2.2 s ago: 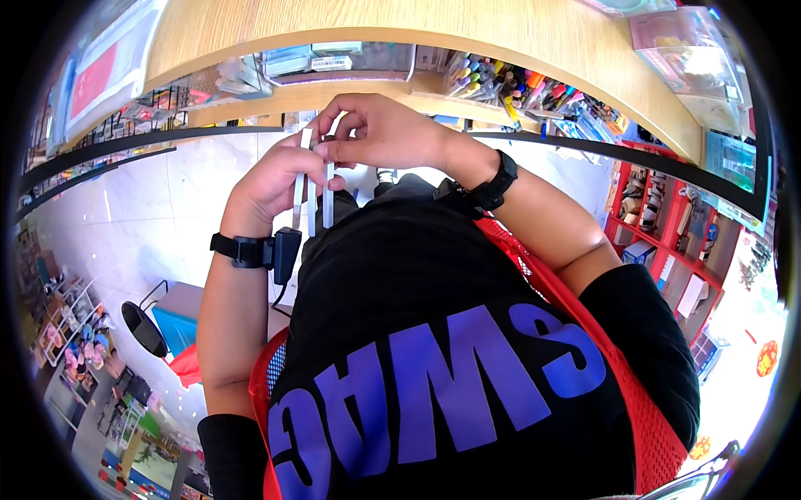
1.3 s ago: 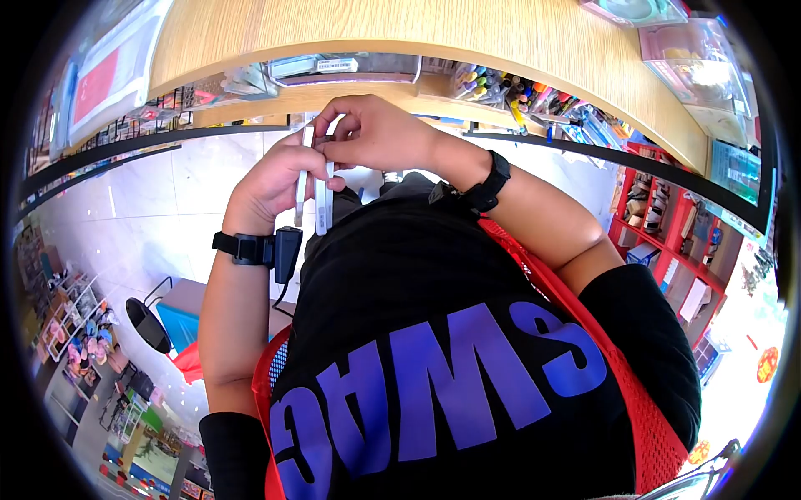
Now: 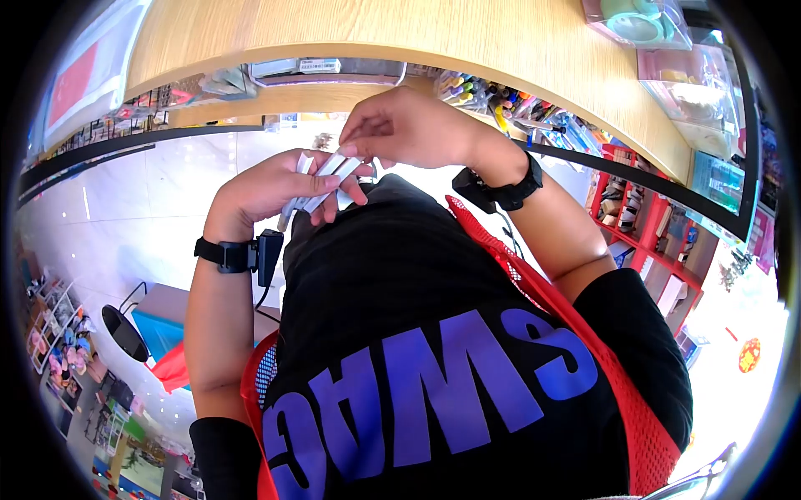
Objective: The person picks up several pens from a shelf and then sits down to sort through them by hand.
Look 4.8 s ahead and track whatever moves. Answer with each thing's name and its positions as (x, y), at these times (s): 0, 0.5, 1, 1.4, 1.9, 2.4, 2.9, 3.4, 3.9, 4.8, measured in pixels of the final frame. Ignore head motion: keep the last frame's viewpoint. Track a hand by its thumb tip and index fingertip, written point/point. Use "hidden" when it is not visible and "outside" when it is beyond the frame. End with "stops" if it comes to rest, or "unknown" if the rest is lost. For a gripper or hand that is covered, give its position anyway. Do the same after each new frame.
white pen in clear case: (294, 191) (281, 195) (276, 198) (295, 186) (311, 175) (335, 142) (331, 162) hidden hidden hidden
left hand: (344, 179)/(365, 171) (318, 163)/(338, 152) (309, 167)/(326, 152) (309, 174)/(325, 138) (327, 163)/(333, 132) (319, 149)/(329, 138) (321, 131)/(329, 142) (292, 132)/(311, 137) (295, 140)/(308, 136) (289, 145)/(301, 141)
right hand: (351, 146)/(349, 140) (529, 58)/(533, 31) (436, 23)/outside (425, 30)/(429, 1) (386, 80)/(379, 48) (364, 129)/(361, 123) (332, 164)/(328, 130) (485, 31)/(485, 16) (448, 26)/(448, 13) (445, 32)/(446, 17)

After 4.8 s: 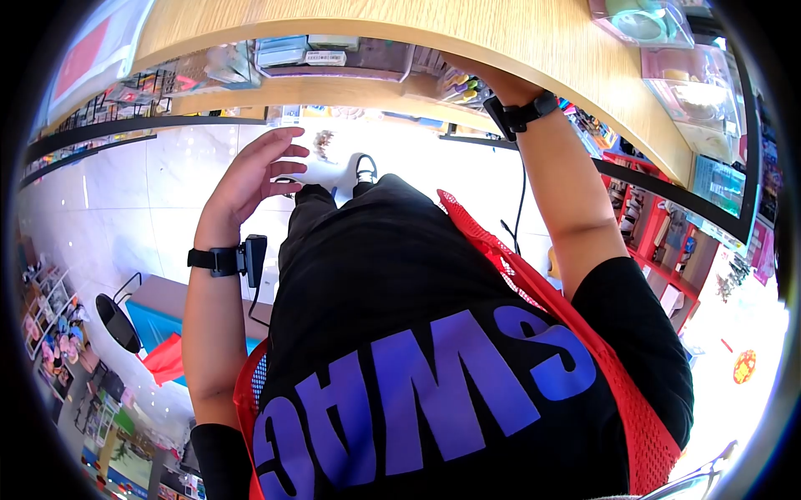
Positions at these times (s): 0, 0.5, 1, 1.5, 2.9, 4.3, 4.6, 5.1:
bunch of white pens in clear cases: hidden hidden hidden hidden (344, 101) (355, 96) (353, 97) (330, 111)
left hand: (290, 133)/(303, 131) (289, 132)/(303, 130) (267, 145)/(277, 148) (223, 172)/(230, 173) (302, 172)/(308, 177) stops
right hand: (452, 29)/(453, 14) (455, 30)/(457, 15) (476, 48)/(480, 30) (331, 153)/(327, 145) (354, 119)/(356, 108) (357, 105)/(369, 93) (356, 106)/(366, 99) (336, 117)/(341, 109)

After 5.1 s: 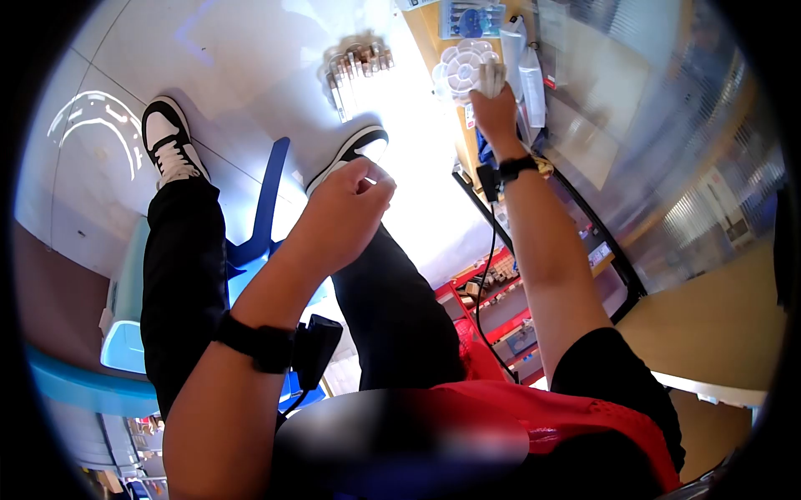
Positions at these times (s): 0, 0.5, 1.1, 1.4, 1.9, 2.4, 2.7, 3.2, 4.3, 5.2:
bunch of white pens in clear cases: (491, 79) (588, 427) hidden hidden hidden hidden hidden outside outside (651, 497)
left hand: (389, 180)/(384, 187) (606, 444)/(561, 306) unknown
right hand: (472, 88)/(484, 81) (473, 366)/(549, 252) unknown

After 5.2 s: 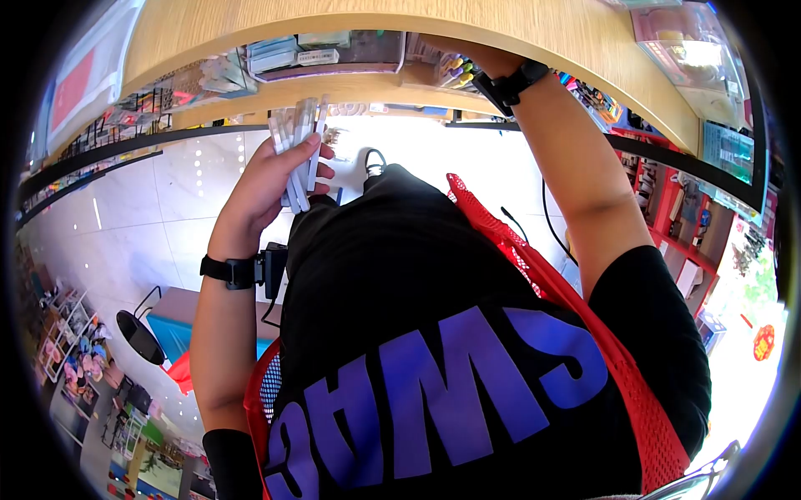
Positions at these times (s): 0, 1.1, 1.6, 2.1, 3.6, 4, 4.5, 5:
bunch of white pens in clear cases: (298, 152) (305, 155) (308, 152) (323, 151) (300, 157) (305, 152) (319, 149) (326, 163)
left hand: (316, 132)/(322, 136) (329, 136)/(337, 130) (333, 134)/(340, 126) (359, 132)/(360, 124) (327, 135)/(338, 133) (333, 133)/(343, 130) (347, 129)/(356, 128) (361, 147)/(366, 149)
right hand: (408, 28)/(415, 11) outside (413, 22)/(420, 1) (352, 105)/(356, 95) (426, 21)/(431, 5) (427, 27)/(432, 10) (360, 95)/(361, 76) (356, 129)/(349, 124)

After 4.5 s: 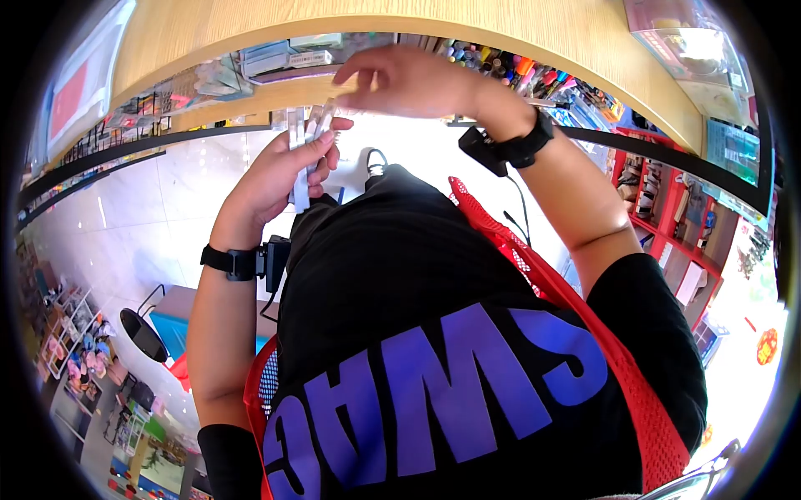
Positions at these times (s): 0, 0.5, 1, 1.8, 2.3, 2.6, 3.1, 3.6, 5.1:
bunch of white pens in clear cases: (305, 152) (312, 167) (301, 160) (290, 176) (290, 174) (291, 163) (304, 152) (297, 149) hidden
left hand: (332, 132)/(344, 130) (345, 150)/(352, 151) (334, 129)/(357, 128) (319, 149)/(337, 138) (320, 148)/(337, 136) (322, 142)/(339, 128) (338, 136)/(353, 124) (331, 134)/(346, 124) (269, 154)/(298, 142)
right hand: (345, 98)/(348, 78) (341, 132)/(336, 127) (393, 63)/(386, 52) (413, 7)/outside (408, 15)/outside (423, 9)/outside (414, 20)/(412, 1) (435, 22)/(433, 3) (388, 153)/(396, 143)

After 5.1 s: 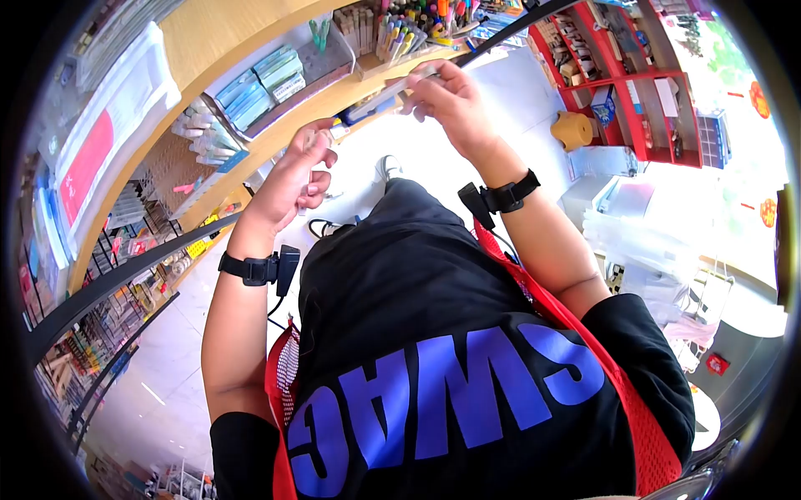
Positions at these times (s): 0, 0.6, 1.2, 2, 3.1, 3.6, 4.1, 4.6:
white pen in clear case: (313, 169) (369, 48) hidden hidden hidden hidden hidden hidden
white pen in clear case: (388, 94) (468, 57) (478, 52) (475, 60) (420, 61) (362, 25) (369, 19) hidden
left hand: (324, 131)/(335, 122) (372, 18)/(374, 27) (379, 8)/(362, 5) (371, 21)/(366, 11) (398, 50)/(390, 49) (349, 17)/(333, 14) (369, 14)/(362, 4) (369, 19)/(367, 12)
right hand: (416, 77)/(414, 74) (471, 37)/(467, 37) (479, 36)/(472, 36) (474, 42)/(469, 45) (442, 76)/(423, 64) (451, 80)/(438, 81) (457, 87)/(444, 88) (455, 90)/(442, 93)

